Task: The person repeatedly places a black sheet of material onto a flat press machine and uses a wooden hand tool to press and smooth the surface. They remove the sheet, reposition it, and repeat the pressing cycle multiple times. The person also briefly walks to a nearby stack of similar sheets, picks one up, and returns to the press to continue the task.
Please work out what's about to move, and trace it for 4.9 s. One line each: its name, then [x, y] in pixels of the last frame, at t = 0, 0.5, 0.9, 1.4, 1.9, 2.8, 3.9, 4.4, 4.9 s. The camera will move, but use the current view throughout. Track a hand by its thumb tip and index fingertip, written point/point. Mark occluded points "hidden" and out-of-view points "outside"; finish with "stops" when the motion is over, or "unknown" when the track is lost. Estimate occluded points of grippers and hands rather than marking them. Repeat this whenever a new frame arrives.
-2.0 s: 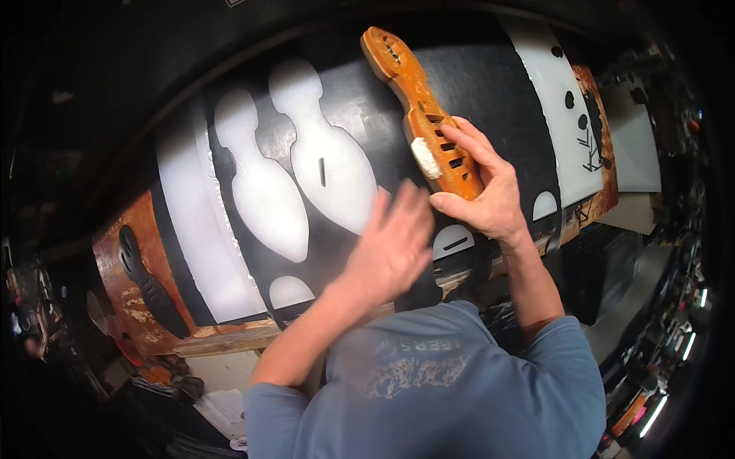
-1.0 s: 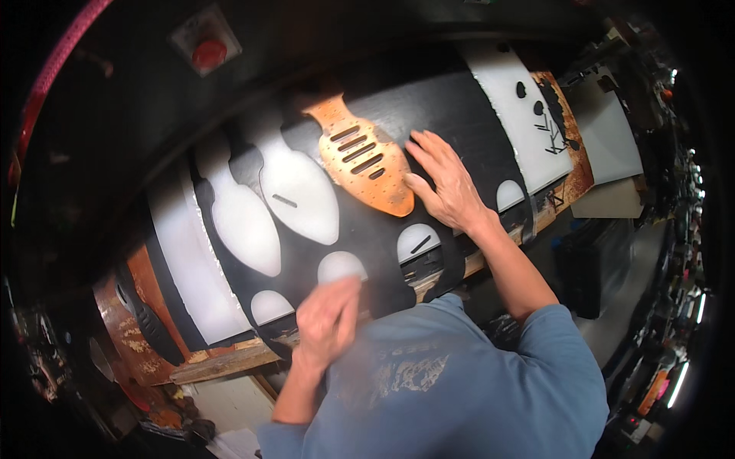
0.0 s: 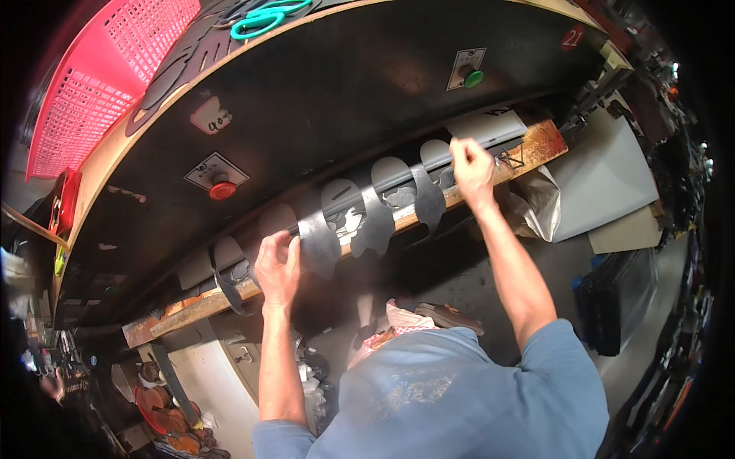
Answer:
orange wooden cutting die: [323, 156] [323, 156] [323, 156] [332, 143] [342, 121] [356, 102] [369, 112] [346, 92] [346, 92]
large black sheet with cutouts: [350, 207] [352, 207] [336, 200] [317, 170] stops
black slotted cut piece: hidden hidden hidden hidden hidden [306, 84] [279, 166] [275, 158] [254, 149]
white cutting board: [350, 197] [344, 194] [342, 193] [302, 156] stops
worn wooden sliding tray: [356, 235] [355, 234] [353, 239] [331, 221] stops
left hand: [298, 242]/[288, 236] [308, 235]/[297, 226] [313, 241]/[299, 229] [293, 196]/[287, 186] [294, 136]/[288, 124] [338, 141]/[339, 127] [265, 194]/[269, 183] [265, 160]/[268, 152] [272, 163]/[275, 145]
right hand: [448, 141]/[449, 151] [420, 174]/[430, 177] [430, 173]/[436, 176] [332, 157]/[341, 118] [327, 139]/[324, 108] [350, 99]/[344, 93] [368, 139]/[370, 107] [275, 142]/[273, 118] [281, 121]/[279, 118]

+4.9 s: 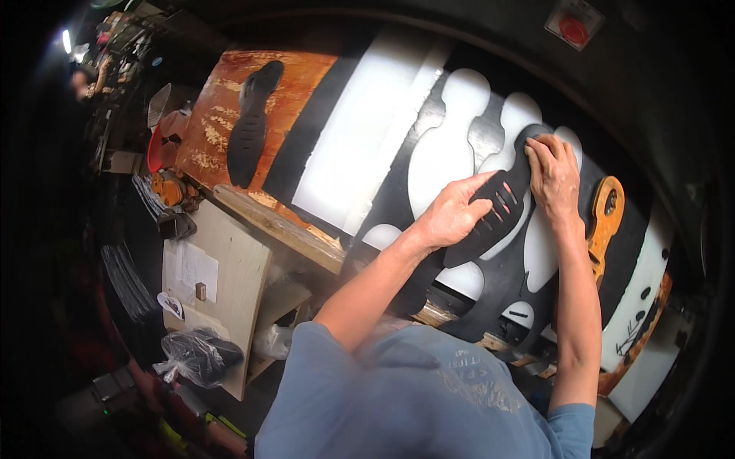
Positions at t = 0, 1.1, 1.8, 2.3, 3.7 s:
orange wooden cutting die: [602, 229] [592, 249] [598, 235] [595, 245] [595, 245]
large black sheet with cutouts: [505, 218] [505, 218] [505, 218] [505, 218] [505, 291]
black slotted cut piece: [501, 201] [259, 122] stops
white cutting board: [459, 172] [459, 172] [459, 172] [459, 172] [540, 319]
worn wooden sliding tray: [442, 235] [442, 235] [442, 235] [442, 235] [481, 269]
left hand: [493, 206]/[509, 182] [332, 108]/[327, 89] [506, 199]/[520, 176] [506, 196]/[522, 176] [463, 287]/[454, 294]
right hand: [533, 151]/[534, 144] [551, 307]/[598, 275] [559, 281]/[590, 251] [611, 259]/[621, 242] [590, 347]/[587, 347]

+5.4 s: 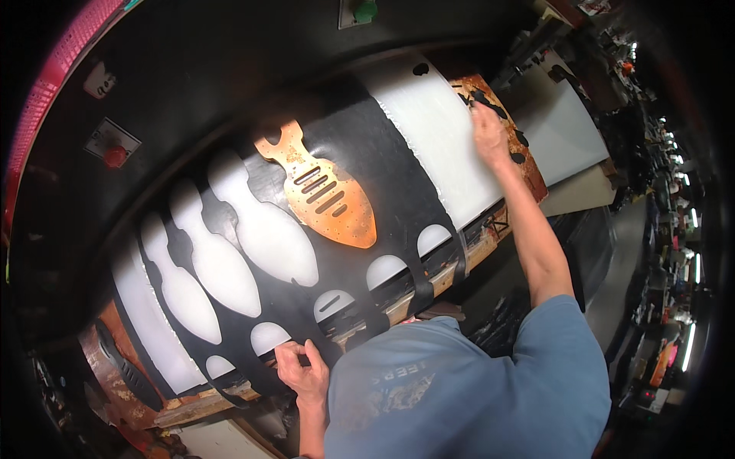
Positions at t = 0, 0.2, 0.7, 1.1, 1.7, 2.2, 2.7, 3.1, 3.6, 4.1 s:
orange wooden cutting die: [316, 186] [316, 186] [316, 186] [300, 178] [312, 167] [368, 174] [393, 170] [388, 152] stops
black slotted cut piece: hidden hidden hidden hidden hidden [350, 178] [293, 217] [278, 223] [134, 319] [128, 361]
left hand: [306, 341]/[303, 352] [305, 345]/[302, 356] [257, 347]/[259, 345] [262, 209]/[259, 184] [282, 199]/[268, 180] [437, 255]/[385, 201] [271, 282]/[268, 271] [273, 283]/[259, 265] [148, 359]/[138, 356] [144, 336]/[136, 332]
right hand: [463, 114]/[465, 103] [397, 146]/[389, 118] [426, 107]/[427, 93] [318, 248]/[313, 181] [369, 214]/[328, 158] [411, 225]/[379, 173] [439, 218]/[402, 168] [406, 214]/[401, 159] [414, 206]/[404, 156] [407, 214]/[401, 162]

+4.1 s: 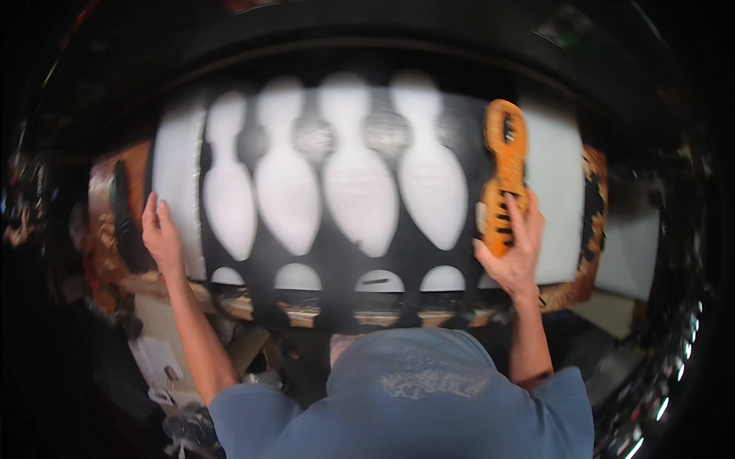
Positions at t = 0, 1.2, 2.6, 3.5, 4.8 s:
orange wooden cutting die: [504, 178] [486, 154] hidden [523, 213] [523, 175]
large black sheet with cutouts: [367, 189] [367, 189] [386, 207] [391, 209] [355, 191]
white cutting board: [367, 189] [367, 189] [432, 221] [449, 241] [425, 208]
worn wooden sliding tray: [362, 235] [362, 235] [392, 218] [390, 226] [349, 231]
left hand: [159, 203]/[153, 193] [435, 244]/[445, 203] [423, 284]/[414, 287] [434, 293]/[423, 297] [429, 168]/[430, 141]
right hand: [482, 244]/[509, 197] [469, 205]/[488, 156] [568, 257]/[567, 255] [535, 269]/[536, 269] [541, 234]/[529, 174]

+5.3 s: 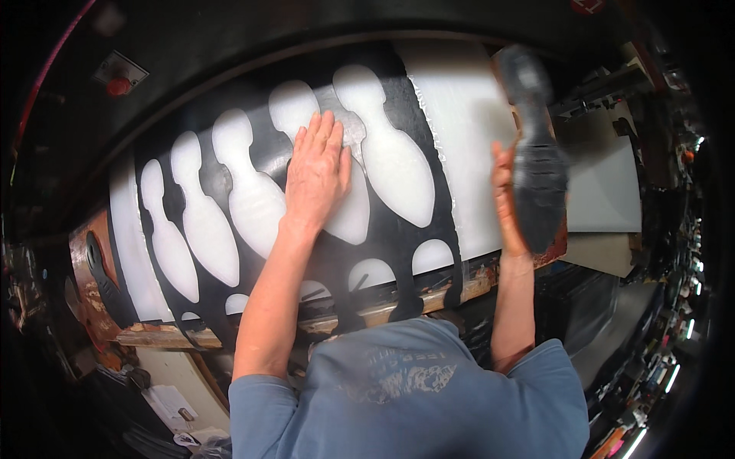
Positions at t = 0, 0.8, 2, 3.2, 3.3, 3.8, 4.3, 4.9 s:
orange wooden cutting die: [531, 151] [470, 153] [454, 190] [474, 149] [477, 148] [483, 146] [501, 133] [473, 114]
large black sheet with cutouts: [293, 189] [293, 189] [293, 189] [293, 189] [293, 189] [264, 196] [313, 181] [322, 157]
black slotted cut piece: [536, 155] hidden [433, 181] [123, 239] [107, 264] [107, 277] stops
right hand: [576, 193]/[527, 139] [509, 153]/[509, 145] [482, 221]/[435, 194] [467, 205]/[482, 160] [470, 203]/[484, 159] [475, 204]/[489, 161] [499, 191]/[510, 147] [477, 172]/[481, 127]

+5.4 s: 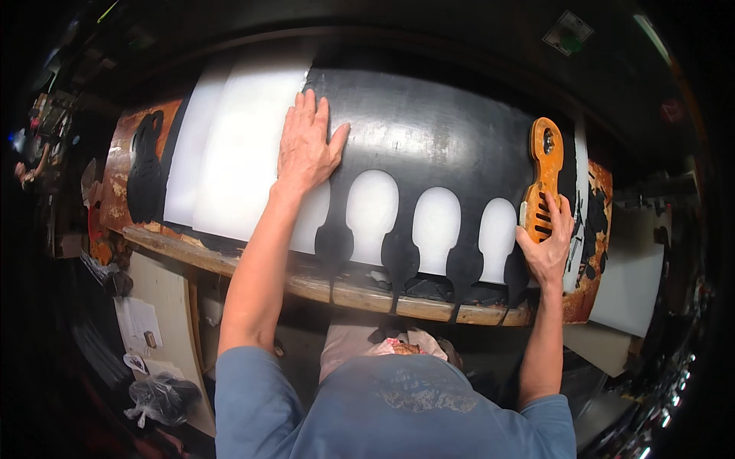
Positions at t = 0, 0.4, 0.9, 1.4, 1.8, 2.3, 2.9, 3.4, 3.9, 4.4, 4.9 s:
orange wooden cutting die: [543, 184] [538, 192] [395, 140] [394, 149] [381, 145] [386, 145] [387, 143] [380, 154] stops
large black sheet with cutouts: [425, 178] [421, 171] [426, 197] [426, 197] [426, 197] [426, 197] [426, 197] [422, 214] [425, 229] [435, 218] [428, 210]
white cutting board: [373, 195] [373, 195] [373, 195] [373, 195] [373, 195] [373, 195] [373, 195] [363, 210] [404, 182] [403, 172] [403, 178]
worn wooden sliding tray: [362, 235] [362, 235] [362, 235] [362, 235] [362, 235] [362, 235] [362, 235] [366, 247] [391, 230] [391, 229] [384, 233]
left hand: [343, 128]/[320, 98] [346, 158]/[320, 122] [333, 159]/[312, 120] [330, 159]/[310, 124] [327, 156]/[308, 122] [333, 151]/[317, 115] [331, 134]/[321, 108] [369, 283]/[364, 288] [366, 261]/[353, 271] [372, 266]/[356, 272] [374, 270]/[358, 279]
right hand: [522, 232]/[548, 194] [518, 243]/[542, 198] [385, 194]/[375, 135] [401, 208]/[404, 138] [401, 206]/[394, 139] [395, 205]/[408, 147] [423, 188]/[434, 139] [450, 207]/[456, 188] [567, 223]/[560, 225] [461, 273]/[468, 281] [465, 277]/[470, 283]

